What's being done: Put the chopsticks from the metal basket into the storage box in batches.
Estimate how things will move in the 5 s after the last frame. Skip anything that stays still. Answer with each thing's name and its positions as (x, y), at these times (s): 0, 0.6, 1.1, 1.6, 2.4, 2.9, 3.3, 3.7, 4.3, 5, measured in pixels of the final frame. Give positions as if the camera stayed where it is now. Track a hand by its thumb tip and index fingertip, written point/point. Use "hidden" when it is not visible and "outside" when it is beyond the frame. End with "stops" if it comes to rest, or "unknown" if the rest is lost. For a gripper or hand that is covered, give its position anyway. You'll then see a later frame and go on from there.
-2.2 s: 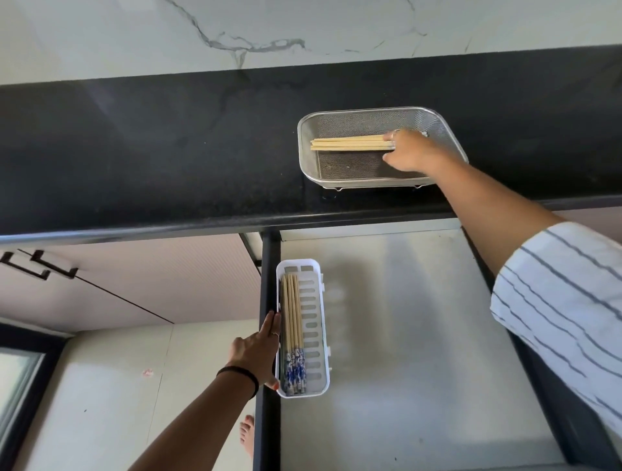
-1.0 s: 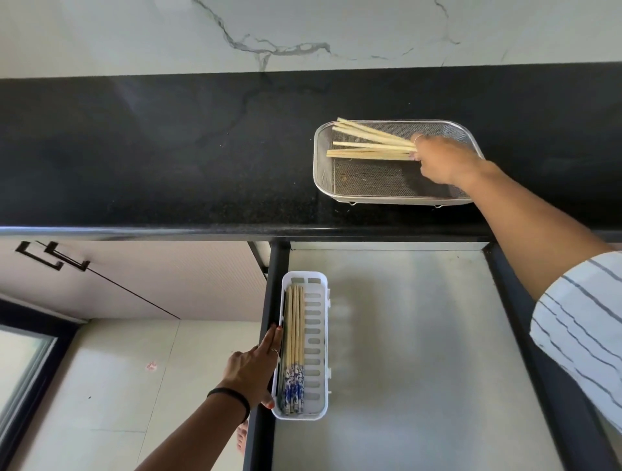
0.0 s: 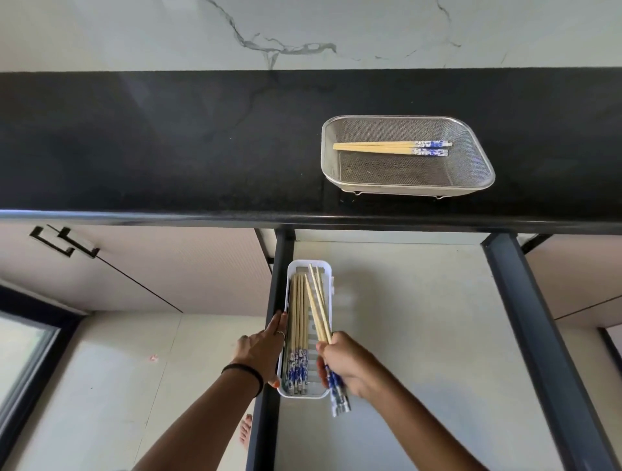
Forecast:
bunch of wooden chopsticks with blue-patterned ends: (326, 340) (313, 326) stops
right hand: (318, 347)/(317, 350) (314, 345)/(319, 330) (307, 335)/(322, 320) (308, 350)/(317, 325) (301, 359)/(319, 330) (289, 379)/(294, 343) (297, 372)/(314, 333) (288, 377)/(309, 336) (284, 375)/(290, 338) (294, 379)/(303, 341)

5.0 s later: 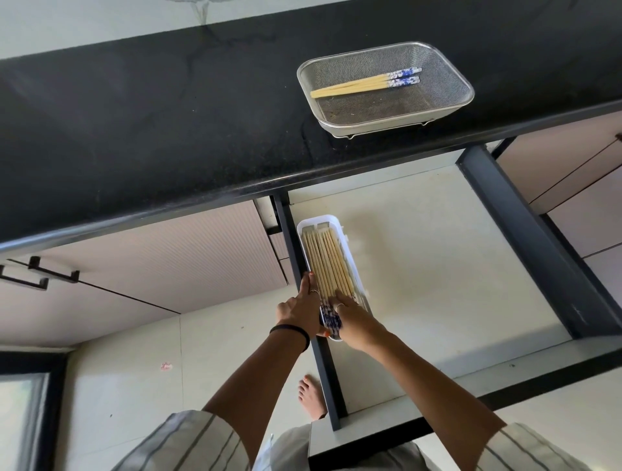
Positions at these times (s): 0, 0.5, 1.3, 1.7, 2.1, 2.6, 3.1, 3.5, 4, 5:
small bunch of wooden chopsticks with blue-patterned ends: (366, 84) (366, 84) (366, 84) (369, 84) (365, 85) (367, 74) (363, 113) (345, 270) (345, 281) (341, 278)
left hand: (326, 328)/(311, 267) (327, 331)/(310, 268) (327, 329)/(308, 270) (326, 328)/(303, 268) (324, 325)/(311, 265) (323, 330)/(309, 267) (327, 334)/(306, 271) (328, 333)/(306, 273) (317, 315)/(300, 269) (315, 313)/(300, 272)
right hand: (336, 327)/(331, 293) (347, 295)/(324, 269) (402, 108)/(388, 96) (390, 102)/(381, 84) (382, 98)/(379, 75) (391, 79)/(381, 77) (396, 129)/(385, 137) (352, 276)/(346, 278) (352, 297)/(348, 287) (342, 286)/(339, 251)

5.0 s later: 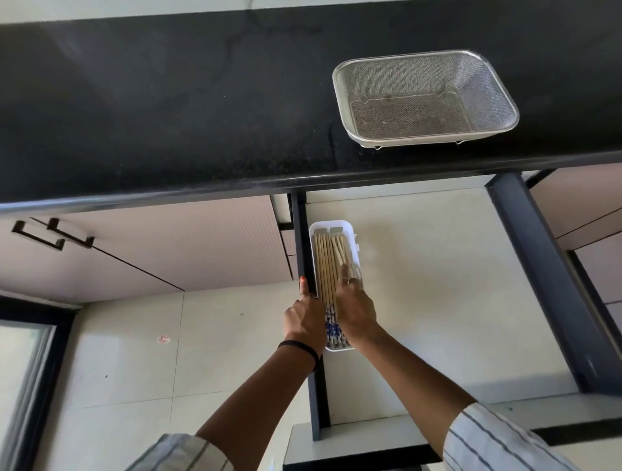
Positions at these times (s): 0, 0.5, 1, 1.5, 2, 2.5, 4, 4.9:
left hand: (313, 319)/(304, 274) (312, 315)/(306, 275) (313, 319)/(308, 281) (312, 316)/(305, 277) (314, 315)/(311, 288) (314, 322)/(301, 271) (309, 320)/(305, 275) (310, 319)/(306, 274)
right hand: (345, 296)/(348, 260) (328, 316)/(327, 283) (322, 329)/(328, 289) (333, 324)/(340, 286) (325, 333)/(325, 298) (330, 269)/(317, 242) (313, 333)/(325, 284) (317, 325)/(324, 284)

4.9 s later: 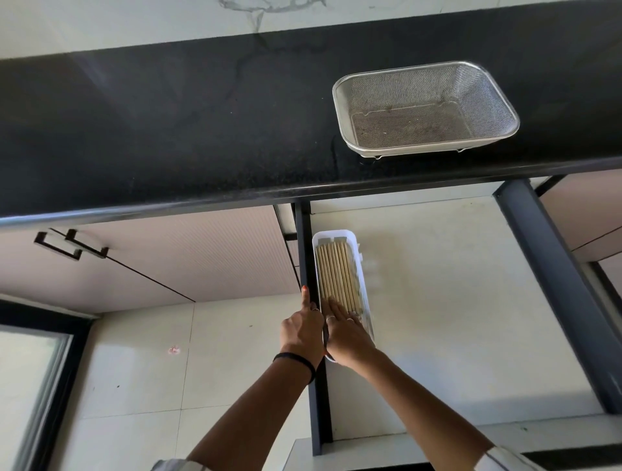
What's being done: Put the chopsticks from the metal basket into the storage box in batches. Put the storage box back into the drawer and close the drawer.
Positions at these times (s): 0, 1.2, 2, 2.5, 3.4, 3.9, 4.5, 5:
white slotted plastic storage box: (342, 295) (343, 296) (343, 297) (345, 298) (417, 387) stops
pink-fronted kitchen drawer with black handle: (434, 312) (434, 312) (434, 312) (434, 312) (434, 312) (441, 304) (434, 279) (417, 216)
left hand: (312, 328)/(308, 283) (317, 332)/(310, 289) (313, 335)/(309, 293) (325, 347)/(310, 292) (467, 442)/(414, 386) outside/(427, 451) outside/(421, 403) (426, 348)/(395, 288)
right hand: (320, 335)/(327, 294) (329, 335)/(352, 309) (331, 350)/(334, 316) (327, 346)/(328, 325) (499, 413)/(467, 368) outside/(525, 444) (509, 447)/(511, 398) (470, 321)/(467, 278)

